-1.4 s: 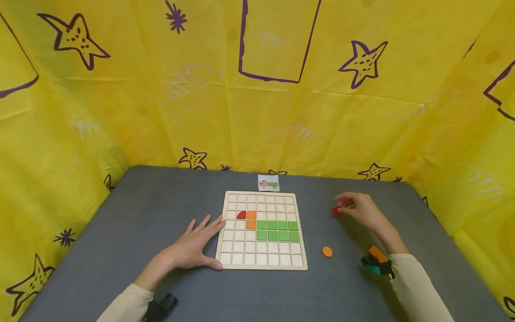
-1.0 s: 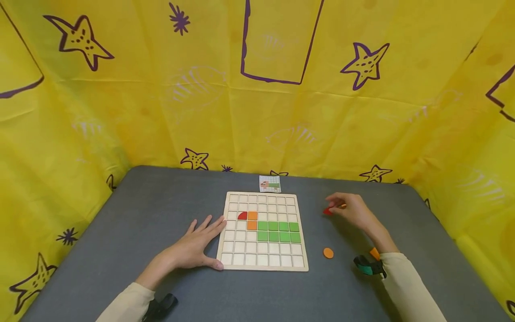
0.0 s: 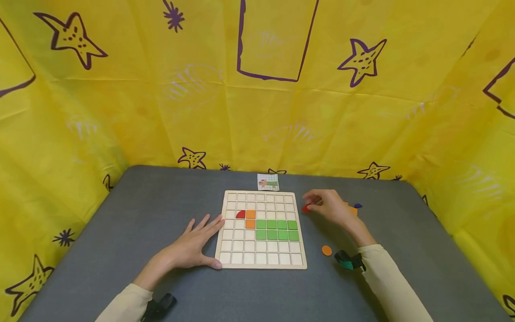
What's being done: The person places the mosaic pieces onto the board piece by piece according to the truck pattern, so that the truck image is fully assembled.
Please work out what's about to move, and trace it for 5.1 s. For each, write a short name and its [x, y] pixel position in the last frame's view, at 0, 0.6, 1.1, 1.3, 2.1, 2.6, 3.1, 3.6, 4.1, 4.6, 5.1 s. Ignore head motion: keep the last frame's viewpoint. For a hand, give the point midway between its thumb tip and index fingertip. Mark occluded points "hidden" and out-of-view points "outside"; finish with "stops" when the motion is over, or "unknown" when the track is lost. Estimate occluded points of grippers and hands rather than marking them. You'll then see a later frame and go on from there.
red quarter-circle mosaic piece: [306, 209] [293, 210] [283, 211] [278, 212] [262, 215] [257, 215] [245, 218] [231, 222] stops
right hand: [304, 205] [289, 207] [279, 208] [274, 208] [257, 212] [249, 211] [239, 213] [224, 218] [223, 219] stops

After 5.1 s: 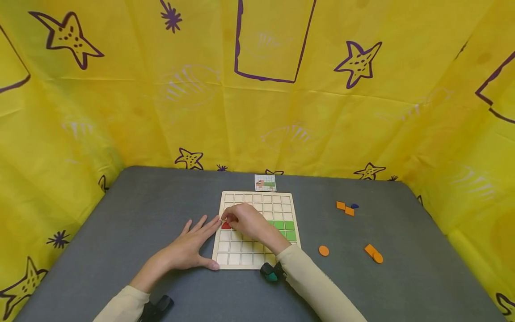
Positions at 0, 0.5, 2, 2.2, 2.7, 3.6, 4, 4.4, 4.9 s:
right hand: [222, 223] [227, 226] [292, 207] [295, 206] [310, 203] [341, 206] [345, 209] [347, 211] [350, 211]

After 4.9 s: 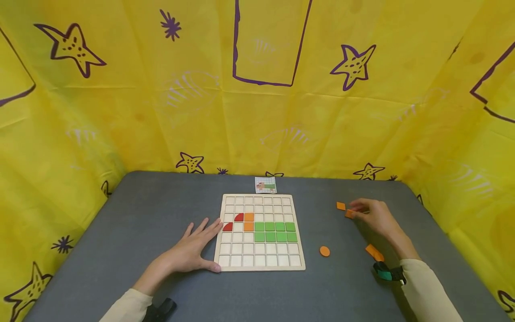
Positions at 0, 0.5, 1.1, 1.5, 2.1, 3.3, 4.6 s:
orange square mosaic piece: [350, 214] [343, 214] [328, 216] [319, 217] [303, 219] [267, 224] [248, 237]
right hand: [349, 211] [342, 211] [327, 214] [316, 216] [299, 218] [262, 222] [243, 237]

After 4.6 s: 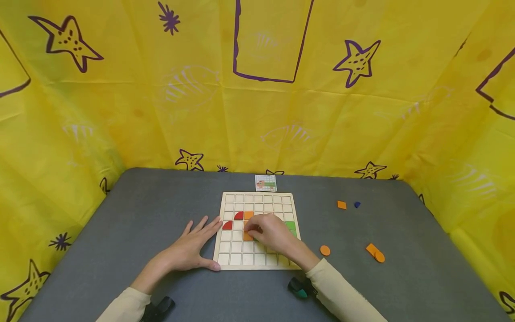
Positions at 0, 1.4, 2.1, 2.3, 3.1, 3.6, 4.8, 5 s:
right hand: [243, 236] [242, 236] [264, 216] [270, 212] [300, 207] [316, 204] [337, 206] [337, 207]

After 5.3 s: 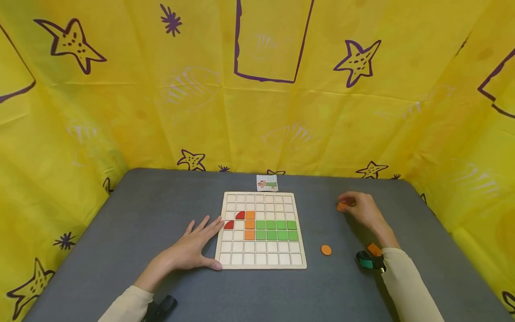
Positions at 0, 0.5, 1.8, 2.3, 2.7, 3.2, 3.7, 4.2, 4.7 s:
orange square mosaic piece: [342, 207] [334, 208] [296, 208] [280, 212] [269, 215] [252, 221] [242, 228] [239, 235] [237, 236]
right hand: [338, 205] [331, 206] [290, 206] [274, 210] [263, 212] [247, 220] [235, 226] [232, 232] [231, 235]

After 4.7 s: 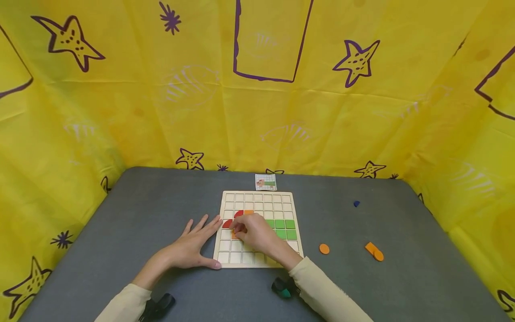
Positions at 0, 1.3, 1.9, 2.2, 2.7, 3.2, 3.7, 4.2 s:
right hand: [229, 234] [260, 226] [290, 220] [307, 220] [326, 224] [341, 232] [357, 237] [367, 248]

